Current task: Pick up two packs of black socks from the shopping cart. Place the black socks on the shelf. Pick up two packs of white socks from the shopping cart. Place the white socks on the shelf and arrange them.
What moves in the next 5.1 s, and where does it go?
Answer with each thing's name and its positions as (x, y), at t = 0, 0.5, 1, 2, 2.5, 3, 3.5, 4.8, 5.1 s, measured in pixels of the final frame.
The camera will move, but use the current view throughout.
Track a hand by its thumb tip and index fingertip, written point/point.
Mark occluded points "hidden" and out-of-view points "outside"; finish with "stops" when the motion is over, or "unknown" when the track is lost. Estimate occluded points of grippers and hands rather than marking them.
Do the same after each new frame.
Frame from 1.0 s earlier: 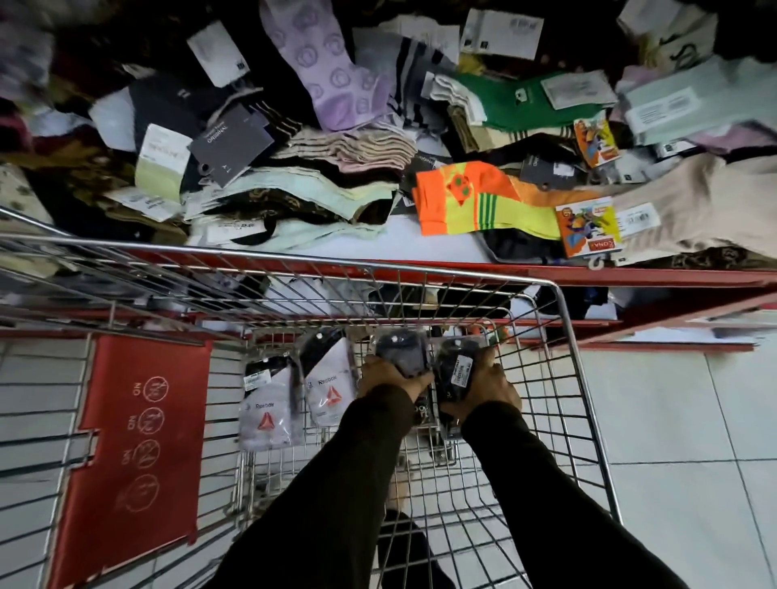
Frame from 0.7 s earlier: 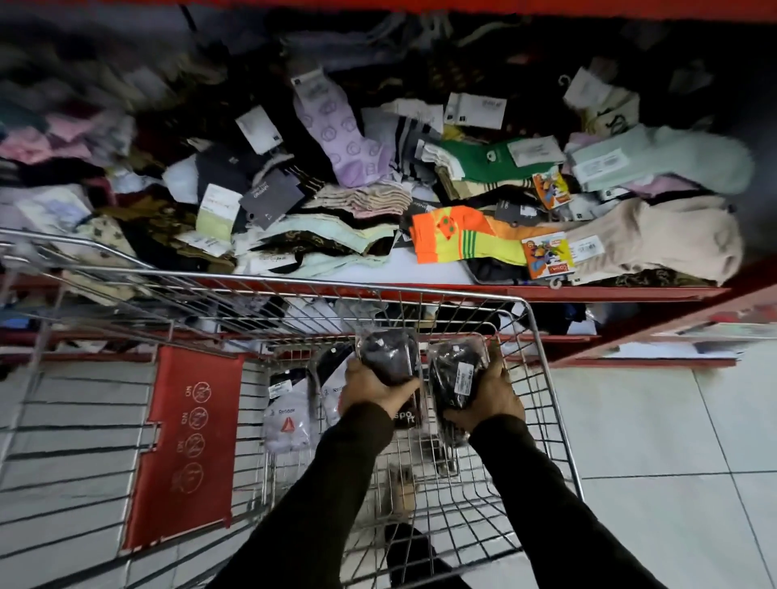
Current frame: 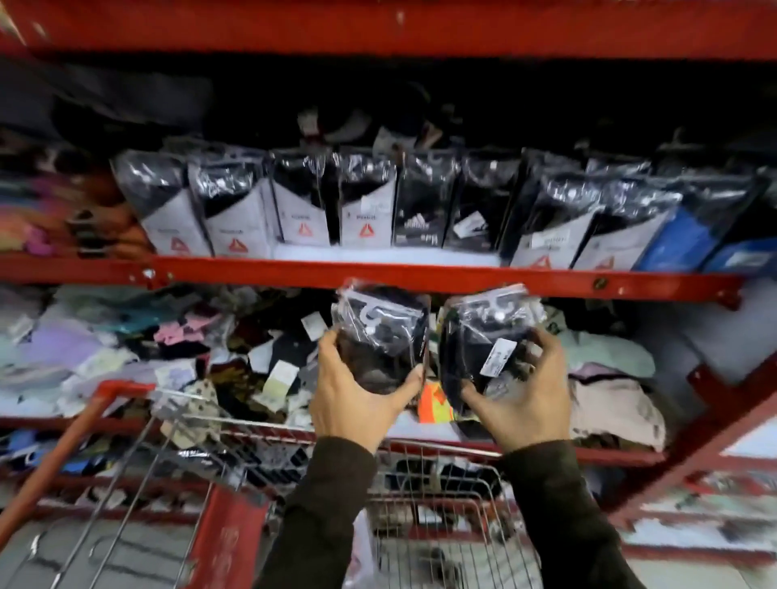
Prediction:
black Adidas sock pack: (381, 342) (406, 192) (416, 211) stops
black Nike sock pack: (488, 350) (486, 206) (484, 219) stops
white Reebok sock pack with barcode sticker: hidden hidden hidden (302, 556) (304, 528) (285, 374) (283, 202) (293, 216) (293, 214)
white Reebok sock pack: (361, 549) hidden hidden (348, 530) (374, 522) (388, 364) (374, 202) (356, 215) (354, 214)
left hand: (420, 371)/(344, 328) (439, 212)/(375, 181) (420, 255)/(378, 221) (323, 565)/(301, 564) (329, 547)/(297, 544) (313, 410)/(246, 377) (315, 244)/(234, 216) (297, 230)/(303, 156) (301, 233)/(302, 160)
right hand: (463, 383)/(527, 332) (455, 238)/(517, 200) (454, 281)/(490, 243) (327, 555)/(370, 511) (349, 551)/(401, 497) (360, 411)/(418, 357) (330, 240)/(391, 188) (347, 221)/(345, 160) (362, 217)/(342, 168)

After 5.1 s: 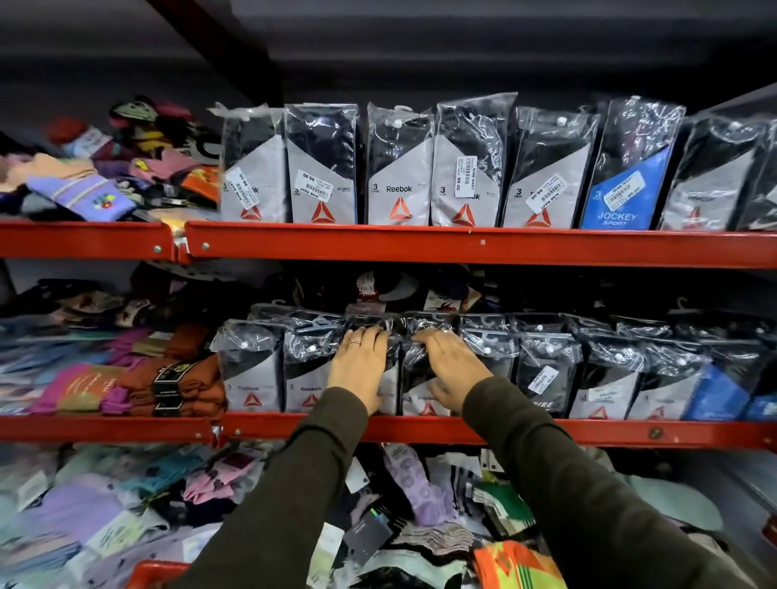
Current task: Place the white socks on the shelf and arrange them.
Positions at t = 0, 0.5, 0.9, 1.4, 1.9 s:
left hand: (377, 390)/(383, 326) (452, 381)/(427, 299) (491, 384)/(493, 318) (490, 382)/(487, 335) (493, 365)/(497, 318)
right hand: (438, 376)/(419, 334) (478, 371)/(490, 302) (539, 378)/(532, 321) (543, 368)/(532, 326) (542, 367)/(531, 321)

